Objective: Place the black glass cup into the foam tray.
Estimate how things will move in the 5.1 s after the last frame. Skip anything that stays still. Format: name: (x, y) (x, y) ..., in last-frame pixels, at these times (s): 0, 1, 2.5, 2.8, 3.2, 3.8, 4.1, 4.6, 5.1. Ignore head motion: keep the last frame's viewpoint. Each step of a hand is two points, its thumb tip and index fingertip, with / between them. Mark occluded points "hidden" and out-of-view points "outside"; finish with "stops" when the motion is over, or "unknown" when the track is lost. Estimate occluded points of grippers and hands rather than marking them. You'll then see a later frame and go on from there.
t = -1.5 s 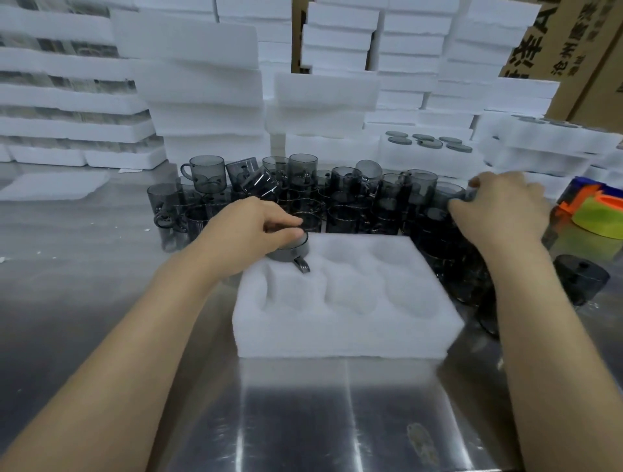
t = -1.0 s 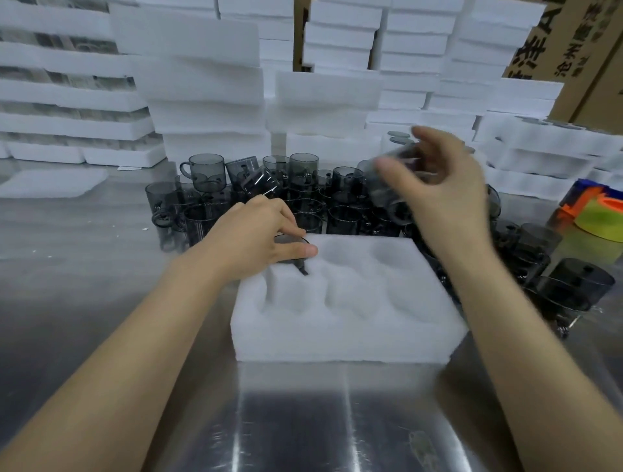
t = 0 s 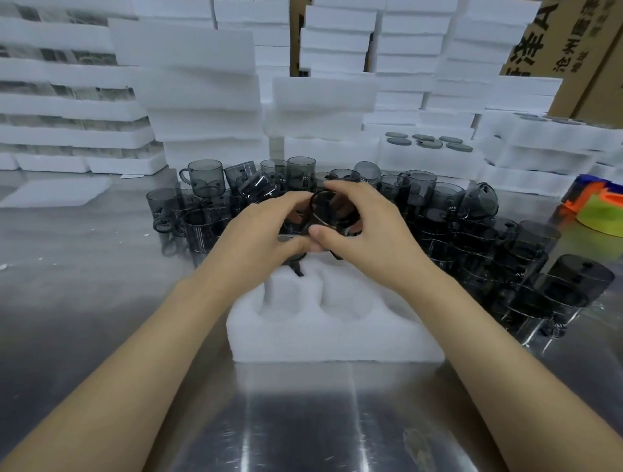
black glass cup: (331, 211) (333, 238) (327, 244) stops
black glass cup: hidden hidden (241, 206) (305, 195) (308, 187) (374, 205) (380, 228) (368, 243) (368, 243)
left hand: (323, 242)/(321, 196) (318, 242)/(321, 231) (236, 194)/(241, 194) (300, 214)/(303, 206) (279, 194)/(290, 182) (276, 196)/(286, 185) (278, 197)/(288, 196) (279, 200)/(286, 213) (217, 217)/(200, 206)
right hand: (311, 227)/(321, 180) (314, 242)/(310, 209) (304, 220)/(303, 195) (303, 228)/(316, 163) (312, 220)/(340, 194) (352, 215)/(365, 177) (361, 239)/(367, 206) (346, 208)/(346, 184) (333, 234)/(332, 216)

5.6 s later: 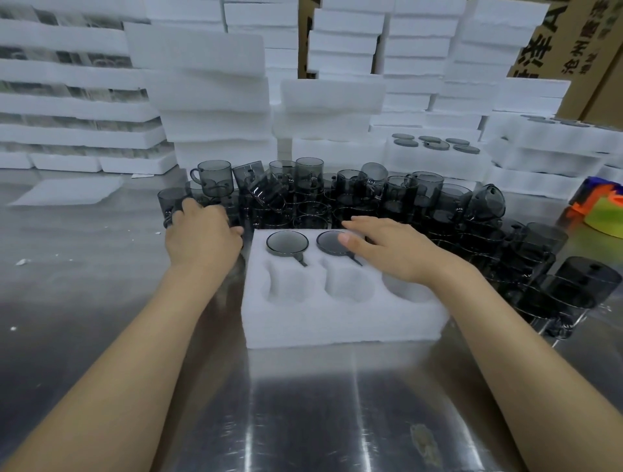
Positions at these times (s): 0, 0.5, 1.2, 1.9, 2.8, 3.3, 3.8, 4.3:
black glass cup: (216, 224) (310, 195) (326, 220) (287, 271) (284, 277) (283, 281) (283, 285) (289, 287)
black glass cup: hidden hidden hidden (265, 192) hidden hidden (267, 194) (315, 175)
left hand: (236, 223)/(219, 219) (302, 215)/(309, 199) (326, 240)/(326, 164) (241, 207)/(247, 177) (271, 210)/(286, 168) (263, 203)/(287, 173) (238, 205)/(266, 179) (287, 185)/(312, 178)
right hand: (341, 233)/(341, 219) (353, 216)/(350, 178) (313, 248)/(313, 187) (288, 276)/(266, 230) (281, 293)/(256, 247) (280, 299)/(256, 263) (281, 292)/(258, 263) (333, 219)/(347, 178)

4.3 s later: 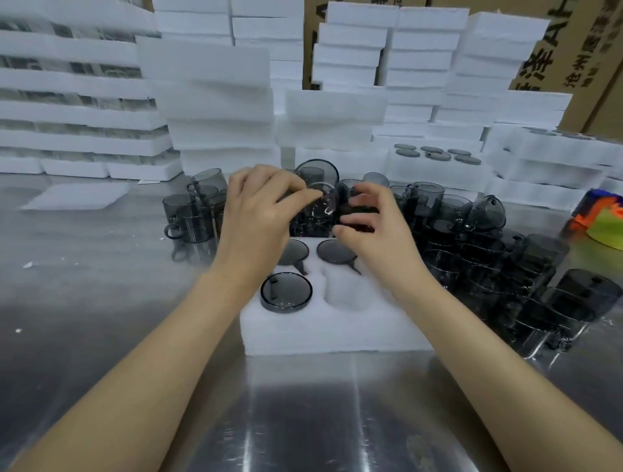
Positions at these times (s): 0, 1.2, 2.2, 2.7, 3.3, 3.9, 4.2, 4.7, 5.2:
black glass cup: (315, 185) (338, 250) (336, 284) (347, 290) stops
black glass cup: hidden hidden hidden hidden (431, 245) (388, 203) (354, 218) (352, 213) (358, 194)
left hand: (289, 194)/(313, 188) (317, 208)/(324, 207) (304, 200)/(317, 203) (311, 197)/(317, 203) (367, 304)/(371, 274) (344, 286)/(363, 253) (343, 287)/(356, 277) (360, 304)/(358, 281) (362, 297)/(354, 268)
right hand: (333, 228)/(348, 187) (320, 238)/(329, 210) (303, 297)/(290, 248) (350, 231)/(337, 230) (427, 246)/(412, 239) (398, 195)/(393, 169) (363, 221)/(359, 188) (366, 221)/(358, 191) (360, 217)/(360, 213)

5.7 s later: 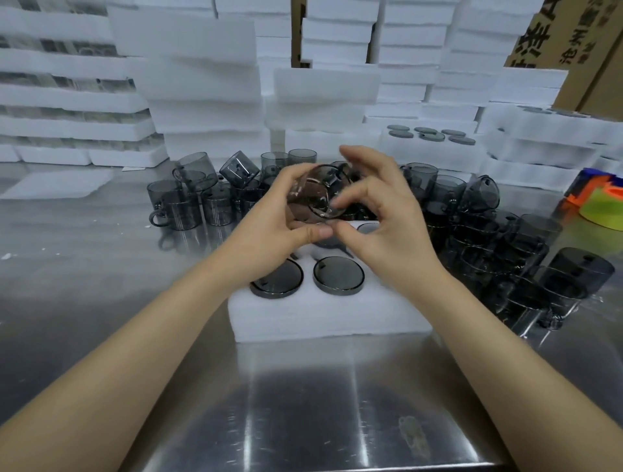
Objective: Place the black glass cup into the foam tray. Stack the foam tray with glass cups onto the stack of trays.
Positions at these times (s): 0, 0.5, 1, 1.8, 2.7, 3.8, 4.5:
white foam tray: (334, 282) (334, 282) (334, 282) (334, 282) (334, 282) (325, 270) (446, 64)
black glass cup: (270, 228) (270, 228) (270, 228) (270, 228) (270, 228) (270, 228) (425, 6)
black glass cup: (332, 236) (332, 236) (332, 236) (332, 236) (332, 236) (332, 236) (474, 31)
black glass cup: (369, 231) (369, 231) (369, 231) (369, 231) (369, 231) (369, 231) (520, 50)
black glass cup: (277, 278) (277, 278) (277, 278) (277, 278) (277, 278) (277, 278) (424, 45)
black glass cup: (339, 275) (339, 275) (339, 275) (339, 275) (339, 275) (339, 275) (480, 68)
black glass cup: (317, 193) (333, 202) (393, 245) (398, 266) hidden hidden hidden
left hand: (330, 228)/(322, 169) (321, 240)/(333, 168) (324, 210)/(334, 187) (330, 219)/(336, 226) (346, 244)/(344, 219) (222, 179)/(234, 223) (340, 223)/(323, 255)
right hand: (332, 223)/(332, 202) (309, 231)/(325, 174) (397, 252)/(368, 230) (364, 228)/(330, 211) (340, 259)/(328, 222) (336, 318)/(352, 282) (447, 120)/(467, 91)

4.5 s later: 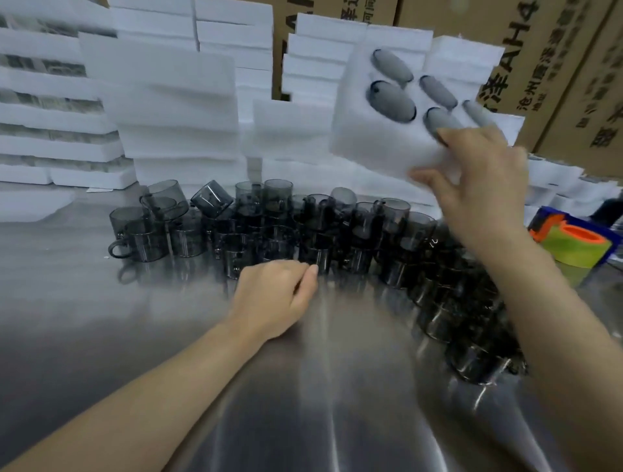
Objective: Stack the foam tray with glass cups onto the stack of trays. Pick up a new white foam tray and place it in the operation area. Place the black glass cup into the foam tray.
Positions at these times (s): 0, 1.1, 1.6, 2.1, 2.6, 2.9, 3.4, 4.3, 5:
white foam tray: (414, 115) (404, 158) stops
white foam tray: (297, 117) (297, 117) (301, 77) (310, 240) (298, 322) (298, 322) (298, 322) (300, 317) (332, 315)
black glass cup: (316, 252) (316, 252) (316, 252) hidden hidden hidden hidden (315, 205) (303, 216)
left hand: (311, 263)/(293, 295) (299, 261)/(301, 287) (290, 256)/(294, 283) (191, 229)/(211, 236) (189, 236)/(209, 222) (197, 235)/(217, 228) (202, 240)/(224, 245) (243, 263)/(245, 274) (251, 246)/(264, 281)
right hand: (416, 166)/(434, 141) (306, 114)/(291, 77) (302, 106)/(285, 82) (276, 289)/(273, 244) (292, 211)/(295, 229) (274, 244)/(271, 245) (270, 245)/(297, 268) (293, 229)/(322, 174) (326, 241)/(296, 192)

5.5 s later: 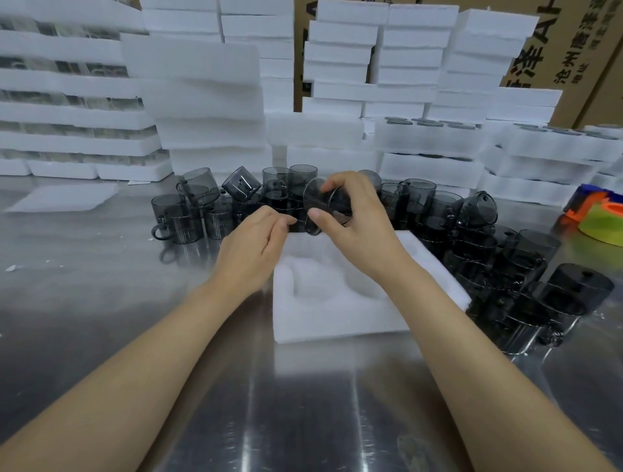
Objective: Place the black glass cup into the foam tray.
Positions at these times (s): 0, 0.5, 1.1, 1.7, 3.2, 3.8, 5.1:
white foam tray: (362, 286) (362, 286) (362, 286) (362, 286) (362, 286) (333, 288) (333, 288)
black glass cup: (327, 201) (304, 231) (305, 237) (304, 243) (284, 246) stops
black glass cup: hidden hidden hidden hidden (257, 196) (278, 177) (304, 211)
left hand: (282, 215)/(297, 216) (276, 221)/(293, 216) (276, 212)/(296, 211) (288, 225)/(302, 232) (250, 199)/(264, 189) (261, 190)/(280, 183) (254, 177)/(289, 181)
right hand: (315, 212)/(322, 190) (300, 240)/(310, 225) (298, 227)/(308, 243) (301, 251)/(302, 217) (330, 258)/(327, 237) (299, 244)/(303, 221) (294, 240)/(301, 180)

